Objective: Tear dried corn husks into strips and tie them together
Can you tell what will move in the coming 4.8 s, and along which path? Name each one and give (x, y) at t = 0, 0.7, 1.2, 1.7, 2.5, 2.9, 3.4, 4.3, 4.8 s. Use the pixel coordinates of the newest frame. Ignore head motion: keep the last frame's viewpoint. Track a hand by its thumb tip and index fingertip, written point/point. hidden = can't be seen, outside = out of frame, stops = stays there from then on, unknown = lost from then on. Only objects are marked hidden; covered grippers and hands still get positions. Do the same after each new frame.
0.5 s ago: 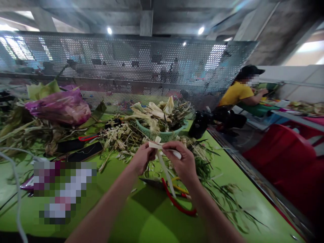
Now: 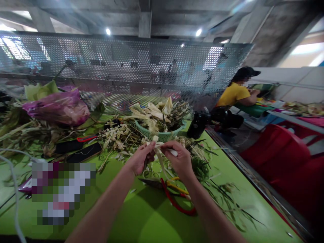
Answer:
left hand: (156, 143)/(155, 148) (154, 144)/(155, 146) (164, 149)/(165, 153) (162, 152)/(163, 153) (160, 153)/(162, 155) (159, 147)/(159, 149) (156, 145)/(157, 147) (157, 152)/(158, 154) (157, 159)/(158, 160)
right hand: (164, 149)/(162, 148) (159, 155)/(152, 150) (163, 147)/(164, 149) (163, 145)/(163, 149) (166, 145)/(165, 144) (172, 142)/(169, 138) (161, 147)/(159, 151) (164, 147)/(162, 145) (161, 152)/(161, 156)

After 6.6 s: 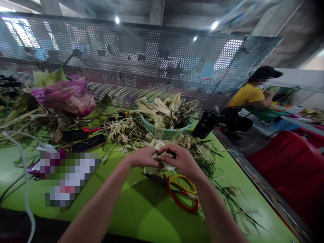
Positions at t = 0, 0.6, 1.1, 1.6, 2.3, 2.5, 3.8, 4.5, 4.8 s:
pale corn husk strips: (159, 155) (159, 156) (160, 147) (160, 152) (160, 154) (160, 154) stops
left hand: (162, 167)/(156, 165) (162, 167)/(158, 165) (166, 157)/(164, 158) (166, 162)/(163, 162) (163, 164)/(164, 163) (164, 164)/(164, 163) (163, 163)/(161, 162) stops
right hand: (161, 156)/(159, 154) (161, 156)/(160, 157) (167, 148)/(165, 147) (165, 150)/(166, 151) (162, 155)/(160, 153) (162, 154)/(161, 153) (162, 153)/(162, 144) (162, 154)/(161, 144) (165, 152)/(162, 143)

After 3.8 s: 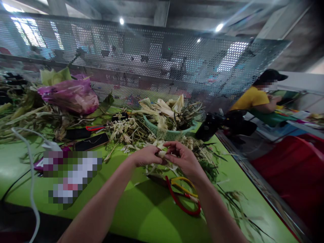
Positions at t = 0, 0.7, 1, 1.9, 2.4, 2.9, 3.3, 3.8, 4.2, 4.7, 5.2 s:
pale corn husk strips: (162, 153) (162, 152) (163, 153) (162, 150) (158, 144) (163, 144) (161, 144) (160, 142) (166, 144) (166, 147) (169, 149)
left hand: (166, 164)/(164, 163) (166, 164)/(166, 162) (166, 163)/(164, 161) (166, 162)/(162, 162) (159, 137)/(157, 138) (164, 140)/(162, 140) (163, 139)/(161, 140) (161, 137)/(158, 138) (166, 140)/(162, 144) (173, 153)/(172, 150) (173, 162)/(174, 161)
right hand: (166, 155)/(165, 145) (165, 155)/(164, 145) (168, 153)/(165, 145) (170, 151)/(168, 150) (168, 151)/(165, 148) (159, 155)/(159, 153) (159, 158)/(158, 158) (162, 152)/(160, 154) (174, 144)/(171, 149) (173, 146)/(170, 147) (176, 145)/(180, 135)

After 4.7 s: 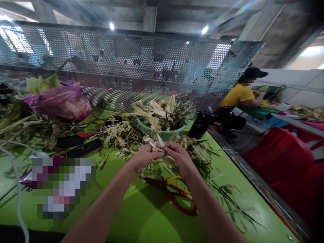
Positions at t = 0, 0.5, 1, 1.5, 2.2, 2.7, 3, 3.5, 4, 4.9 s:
pale corn husk strips: (159, 148) (162, 149) (165, 153) (157, 143) (153, 144) (155, 145) (154, 144) (157, 144) (164, 150) (167, 154)
left hand: (166, 153)/(165, 150) (167, 163)/(168, 161) (170, 170)/(168, 169) (156, 141)/(162, 143) (152, 136)/(154, 140) (154, 137)/(158, 144) (153, 137)/(156, 146) (158, 141)/(158, 147) (168, 156)/(170, 156) (173, 164)/(173, 168)
right hand: (165, 146)/(163, 148) (168, 145)/(172, 135) (167, 147)/(167, 148) (172, 143)/(173, 139) (160, 157)/(161, 159) (161, 148)/(162, 145) (163, 147)/(164, 147) (167, 146)/(165, 143) (166, 146)/(168, 148) (165, 147)/(167, 148)

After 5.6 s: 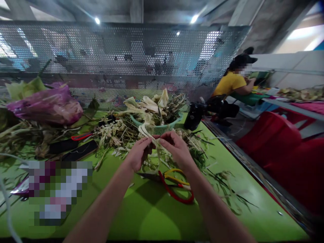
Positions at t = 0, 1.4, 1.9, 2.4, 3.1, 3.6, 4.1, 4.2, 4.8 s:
left hand: (154, 139)/(157, 139) (151, 137)/(152, 138) (154, 139)/(155, 142) (153, 138)/(152, 141) (159, 148)/(162, 143) (165, 152)/(166, 150) (151, 137)/(154, 134) (152, 137)/(154, 135) (148, 135)/(147, 136)
right hand: (161, 139)/(162, 139) (158, 141)/(155, 140) (158, 143)/(158, 143) (160, 142)/(160, 143) (161, 140)/(158, 140) (160, 141)/(161, 142) (157, 141)/(155, 141) (156, 141)/(156, 143) (156, 144)/(158, 147)

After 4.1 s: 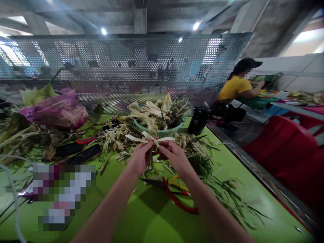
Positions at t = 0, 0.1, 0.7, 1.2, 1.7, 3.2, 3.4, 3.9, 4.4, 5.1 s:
pale corn husk strips: (155, 142) (156, 143) (153, 144) (159, 147) (162, 146) (160, 145) (160, 147) (160, 146) (161, 146) (154, 142)
left hand: (155, 142)/(157, 139) (155, 142)/(158, 140) (151, 140)/(151, 141) (160, 145)/(161, 144) (162, 147)/(164, 144) (165, 156)/(165, 157) (166, 159)/(166, 161) (164, 152)/(167, 150) (164, 151)/(165, 148) (154, 141)/(154, 142)
right hand: (160, 146)/(159, 147) (160, 146)/(159, 148) (159, 149)/(161, 152) (164, 144)/(164, 145) (167, 143)/(168, 145) (161, 149)/(161, 149) (162, 148)/(163, 150) (165, 145)/(164, 145) (165, 143)/(162, 143) (168, 142)/(167, 141)

